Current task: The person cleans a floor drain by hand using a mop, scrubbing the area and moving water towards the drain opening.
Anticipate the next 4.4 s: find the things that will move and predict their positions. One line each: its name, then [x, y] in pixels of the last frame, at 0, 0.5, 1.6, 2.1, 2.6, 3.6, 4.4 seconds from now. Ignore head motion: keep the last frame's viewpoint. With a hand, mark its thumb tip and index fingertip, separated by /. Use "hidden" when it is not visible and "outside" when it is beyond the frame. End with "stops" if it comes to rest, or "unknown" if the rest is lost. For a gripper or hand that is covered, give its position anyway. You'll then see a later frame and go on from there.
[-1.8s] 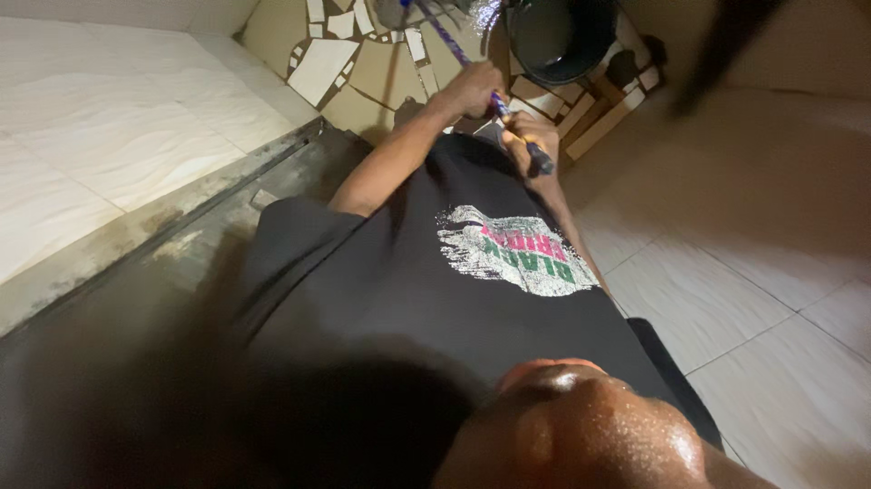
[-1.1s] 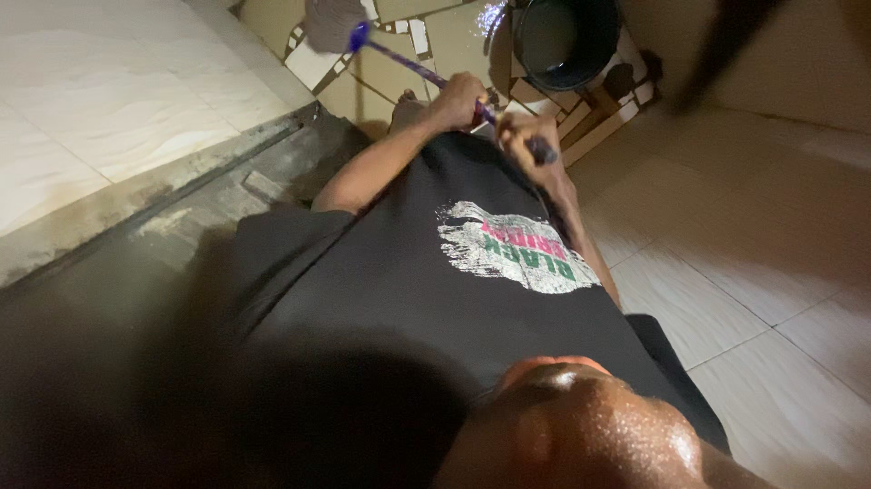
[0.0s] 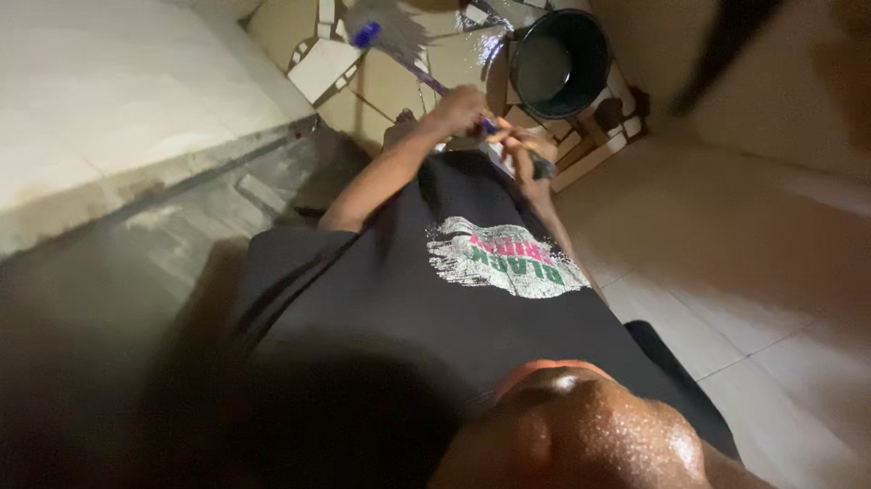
mop with blue floral handle: [438, 87] [391, 117] [398, 136] [410, 141] [470, 101] [372, 95] [449, 126]
left hand: [468, 125]/[470, 118] [447, 114]/[451, 113] [445, 130]/[443, 135] [471, 133]/[459, 143] [519, 126]/[503, 128] [422, 104]/[417, 100] [497, 161]/[486, 154]
right hand: [513, 142]/[505, 159] [457, 154]/[465, 161] [456, 172]/[463, 170] [470, 165]/[480, 170] [500, 173]/[515, 185] [438, 138]/[447, 143] [532, 173]/[529, 187]

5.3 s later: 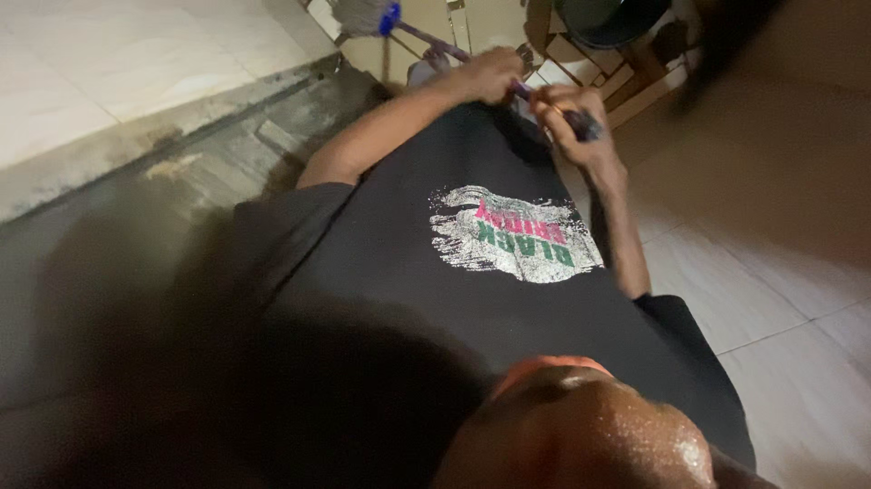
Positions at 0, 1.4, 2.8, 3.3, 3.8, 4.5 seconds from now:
mop with blue floral handle: [464, 57] outside [534, 29] [555, 43] outside [645, 20]
left hand: [511, 87]/[506, 87] [490, 37]/[494, 31] [552, 86]/[544, 80] [552, 78]/[562, 74] [557, 36]/[566, 22] [608, 71]/[612, 63]
right hand: [546, 113]/[552, 130] [500, 92]/[502, 96] [557, 105]/[555, 122] [541, 112]/[549, 134] [553, 83]/[560, 107] [626, 83]/[630, 112]

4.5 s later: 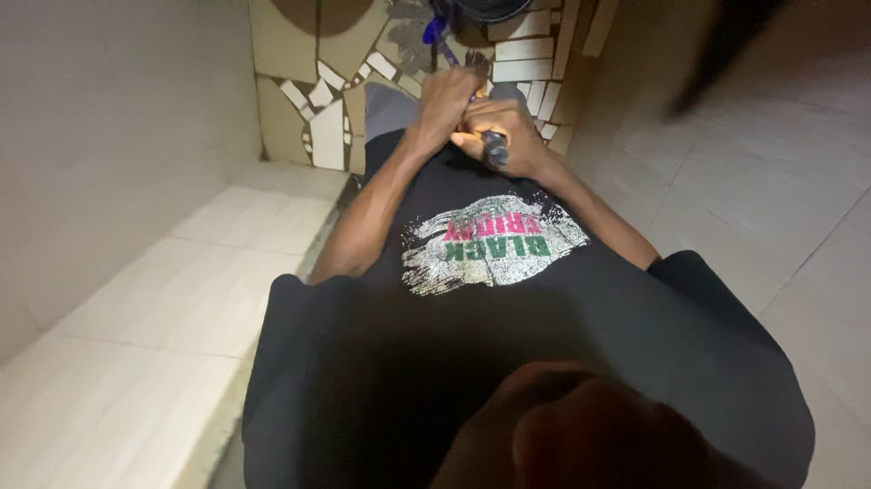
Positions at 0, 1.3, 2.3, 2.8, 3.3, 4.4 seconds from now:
mop with blue floral handle: [453, 62] [325, 110] [375, 25] [407, 27] [424, 23] [422, 36]
left hand: [478, 93]/[477, 85] [141, 153]/[139, 154] [286, 80]/[272, 90] [373, 70]/[352, 82] [391, 91]/[377, 94] [356, 89]/[344, 102]
right hand: [456, 136]/[483, 144] [279, 100]/[300, 105] [371, 31]/[357, 13] [401, 34]/[399, 22] [404, 31]/[402, 17] [401, 29]/[398, 23]

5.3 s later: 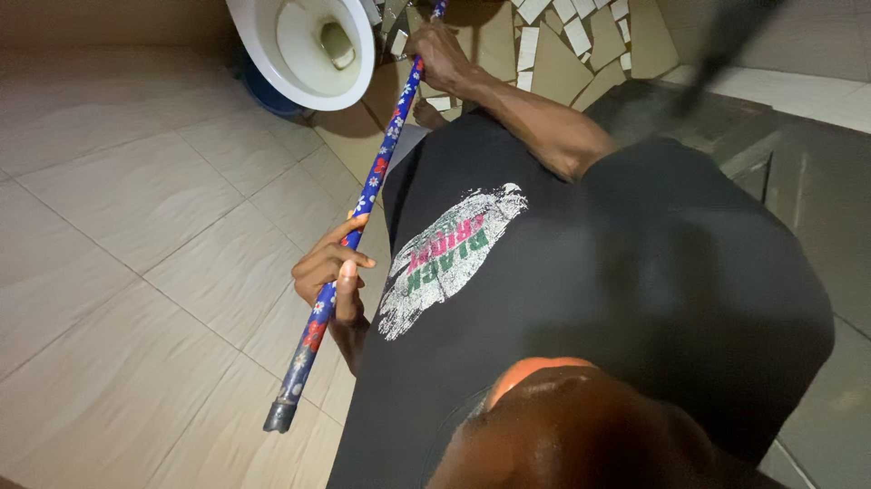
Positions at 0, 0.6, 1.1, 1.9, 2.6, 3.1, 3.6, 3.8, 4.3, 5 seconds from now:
mop with blue floral handle: [421, 62] [422, 70] [428, 72] [411, 84] [408, 93] [450, 90] [490, 107] [490, 113] [498, 109] [571, 46]
left hand: [347, 260]/[358, 278] [374, 185]/[373, 176] [401, 130]/[400, 107] [385, 154]/[395, 143] [376, 170]/[388, 162] [422, 139]/[430, 132] [443, 164]/[438, 163] [462, 162]/[450, 167] [488, 182]/[460, 175] [570, 118]/[514, 115]
right hand: [421, 59]/[413, 57] [419, 70]/[421, 71] [426, 81]/[421, 74] [414, 84]/[407, 75] [407, 79]/[406, 87] [445, 88]/[447, 85] [480, 106]/[478, 104] [466, 125]/[460, 112] [476, 98]/[483, 107] [491, 84]/[503, 100]

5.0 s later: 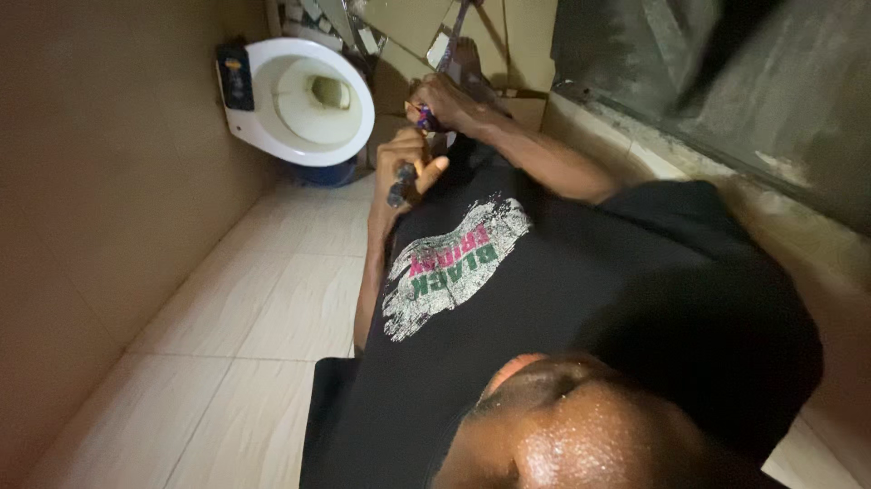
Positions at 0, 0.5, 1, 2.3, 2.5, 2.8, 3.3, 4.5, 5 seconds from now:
mop with blue floral handle: [441, 71] outside outside outside outside outside outside outside outside
left hand: [447, 154]/[416, 170] [470, 38]/[432, 58] outside outside outside outside outside outside outside/[257, 72]
right hand: [416, 107]/[431, 113] outside/[448, 2] outside outside outside outside outside outside [304, 37]/[327, 50]

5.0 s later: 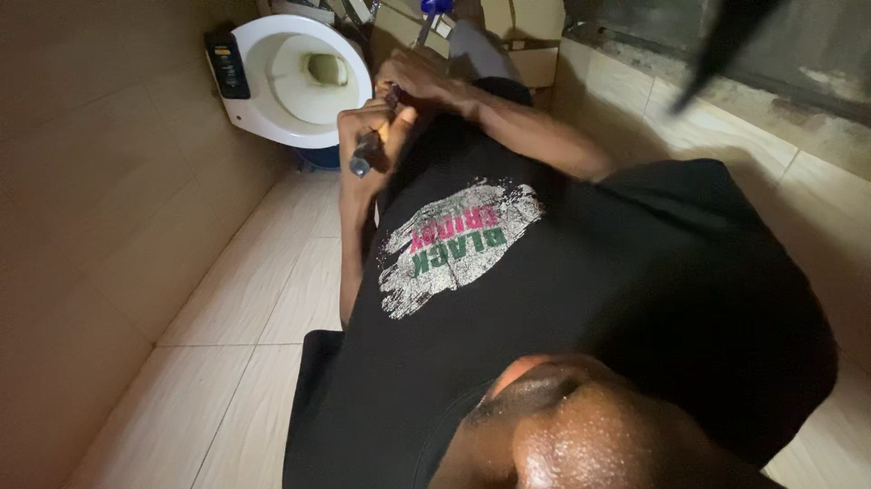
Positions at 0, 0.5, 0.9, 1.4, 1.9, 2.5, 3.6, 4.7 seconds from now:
mop with blue floral handle: [408, 62] [413, 25] [379, 31] outside outside outside outside outside
left hand: [410, 112]/[385, 144] [439, 85]/[415, 105] [402, 108]/[379, 132] [432, 40]/[396, 70] outside outside outside outside
right hand: [370, 74]/[383, 83] outside/[412, 26] [362, 63]/[384, 75] [369, 20]/[395, 21] unknown

